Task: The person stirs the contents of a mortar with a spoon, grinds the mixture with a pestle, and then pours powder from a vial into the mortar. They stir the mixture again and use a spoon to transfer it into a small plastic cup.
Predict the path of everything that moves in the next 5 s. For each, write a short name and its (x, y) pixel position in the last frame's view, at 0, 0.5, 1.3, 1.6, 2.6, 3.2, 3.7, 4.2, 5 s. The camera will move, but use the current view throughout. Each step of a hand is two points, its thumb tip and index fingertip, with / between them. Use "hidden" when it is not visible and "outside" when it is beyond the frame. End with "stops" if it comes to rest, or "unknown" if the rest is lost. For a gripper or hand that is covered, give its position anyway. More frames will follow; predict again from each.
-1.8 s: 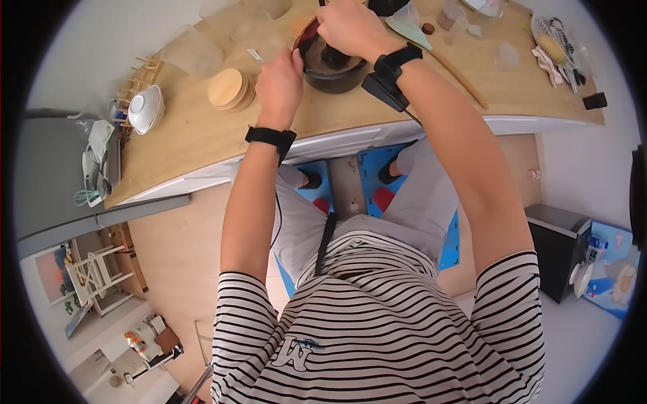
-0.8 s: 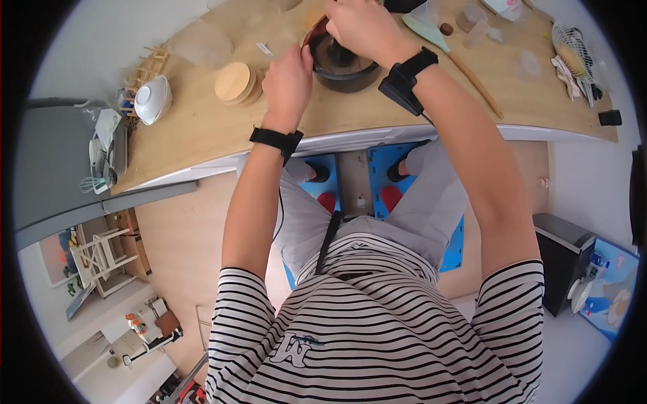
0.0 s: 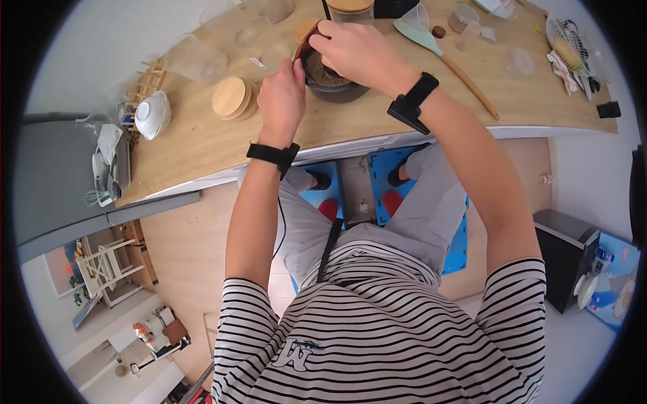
black pestle: (331, 69) (339, 47) (334, 54) (332, 57) (326, 68) (326, 47) (326, 59) (321, 37) hidden
right hand: (322, 47)/(323, 40) (332, 29)/(335, 21) (328, 27)/(332, 24) (314, 54)/(314, 48) (321, 50)/(318, 46) (321, 22)/(322, 22) (320, 44)/(321, 39) (323, 15)/(322, 13) (316, 53)/(316, 46)

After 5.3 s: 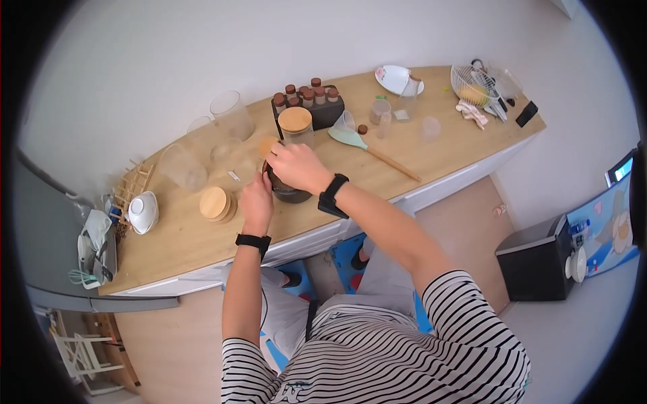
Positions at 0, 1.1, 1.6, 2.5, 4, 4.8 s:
dark red spoon: (265, 168) hidden (264, 168) (266, 168) (263, 157) (252, 169)
black pestle: hidden hidden hidden (293, 170) (281, 159) hidden
left hand: (267, 173)/(262, 182) (266, 174)/(259, 183) (267, 173)/(260, 183) (261, 178)/(251, 185) (245, 157)/(250, 151) (235, 178)/(234, 174)
right hand: (276, 166)/(278, 161) (276, 173)/(280, 169) (280, 158)/(283, 157) (290, 152)/(293, 152) (287, 154)/(286, 152) (279, 160)/(282, 158)

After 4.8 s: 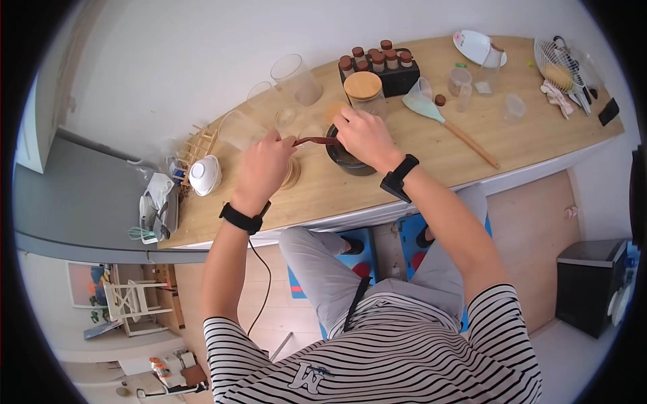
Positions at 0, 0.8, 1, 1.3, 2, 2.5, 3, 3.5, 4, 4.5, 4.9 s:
dark red spoon: (310, 139) (309, 159) (309, 161) (310, 166) (324, 141) (330, 135) stops
black pestle: hidden (345, 129) (337, 139) (348, 126) (359, 133) (339, 151) (348, 151) (347, 151) (344, 147) (350, 147) (337, 141)
left hand: (291, 149)/(291, 145) (294, 174)/(293, 173) (294, 177)/(293, 176) (297, 183)/(296, 184) (324, 155)/(321, 161) (331, 146)/(323, 151) stops
right hand: (342, 131)/(345, 128) (345, 113)/(349, 112) (336, 122)/(339, 120) (348, 112)/(351, 110) (359, 112)/(356, 111) (339, 134)/(333, 130) (346, 136)/(341, 133) (347, 134)/(342, 132) (344, 128)/(342, 126) (351, 130)/(350, 128) (337, 125)/(334, 122)

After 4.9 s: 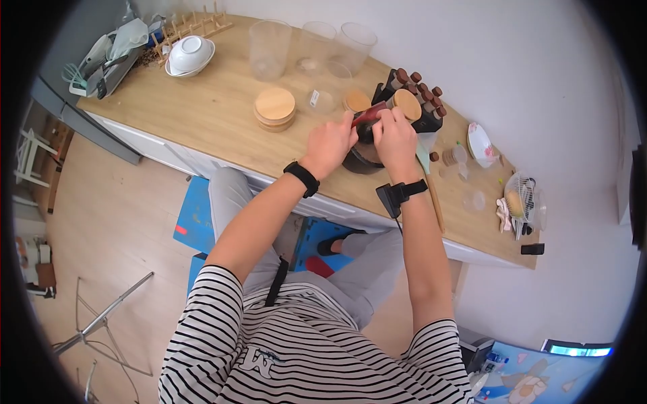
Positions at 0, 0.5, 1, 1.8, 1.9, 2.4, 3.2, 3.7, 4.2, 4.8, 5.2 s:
dark red spoon: (363, 117) (354, 117) (355, 131) (361, 122) (362, 123) (358, 119) (360, 117) (358, 119) (357, 120) (350, 123) (346, 126)
black pestle: (368, 131) (369, 131) hidden hidden hidden (372, 150) (382, 144) (379, 143) (375, 141) (369, 138) (380, 136)
left hand: (355, 130)/(345, 124) (342, 126)/(336, 125) (340, 140)/(337, 136) (356, 133)/(346, 129) (358, 132)/(349, 128) (355, 133)/(346, 130) (358, 131)/(346, 127) (356, 132)/(345, 130) (357, 132)/(345, 129) (342, 132)/(333, 134) (339, 134)/(330, 132)
right hand: (380, 120)/(381, 116) (379, 120)/(383, 119) (393, 119)/(398, 118) (396, 131)/(400, 130) (389, 132)/(394, 131) (379, 130)/(383, 129) (395, 122)/(398, 122) (386, 129)/(393, 128) (370, 131)/(375, 128) (378, 121)/(379, 122) (392, 120)/(395, 119)

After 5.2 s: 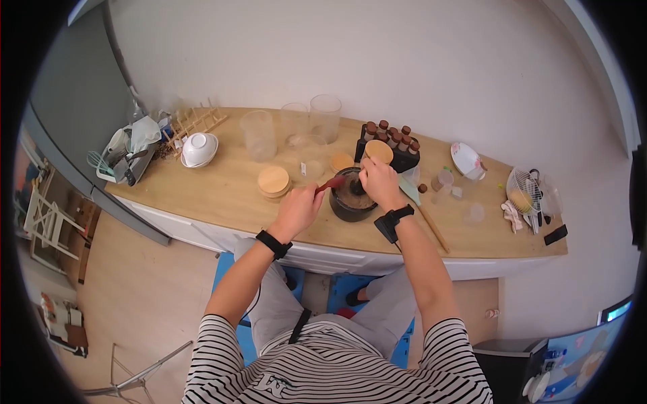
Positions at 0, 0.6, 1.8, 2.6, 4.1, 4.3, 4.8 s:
dark red spoon: (327, 185) (347, 179) (339, 186) (342, 178) stops
black pestle: (358, 186) (375, 187) (363, 190) (365, 196) (362, 192) (345, 195) (355, 189)
left hand: (322, 193)/(316, 193) (343, 186)/(335, 184) (331, 186)/(320, 189) (337, 182)/(329, 181) stops
right hand: (364, 170)/(366, 168) (386, 173)/(386, 173) (368, 176)/(371, 173) (370, 181)/(373, 178) (370, 182)/(368, 181) (351, 190)/(350, 187) (363, 175)/(363, 175)

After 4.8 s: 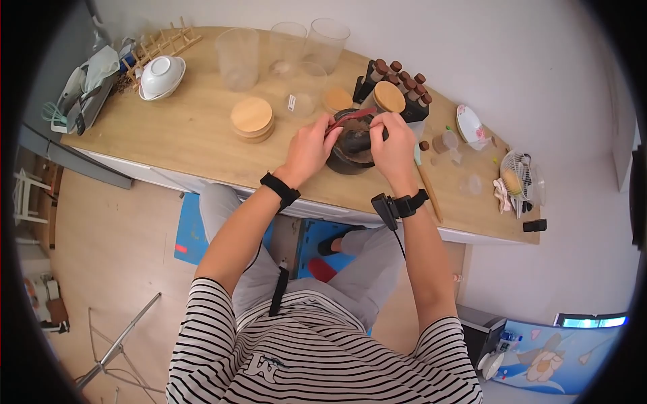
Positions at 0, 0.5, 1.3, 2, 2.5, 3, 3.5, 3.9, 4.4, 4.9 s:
black pestle: (362, 140) (349, 144) (345, 143) (361, 133) (350, 143) (353, 141) (364, 141) (361, 136) (358, 130) (372, 133)
right hand: (375, 124)/(376, 124) (352, 151)/(356, 147) (352, 139)/(356, 135) (372, 119)/(372, 119) (360, 136)/(362, 133) (359, 132)/(362, 131) (373, 122)/(375, 120) (374, 123)/(375, 122) (360, 124)/(364, 120) (384, 116)/(384, 114)

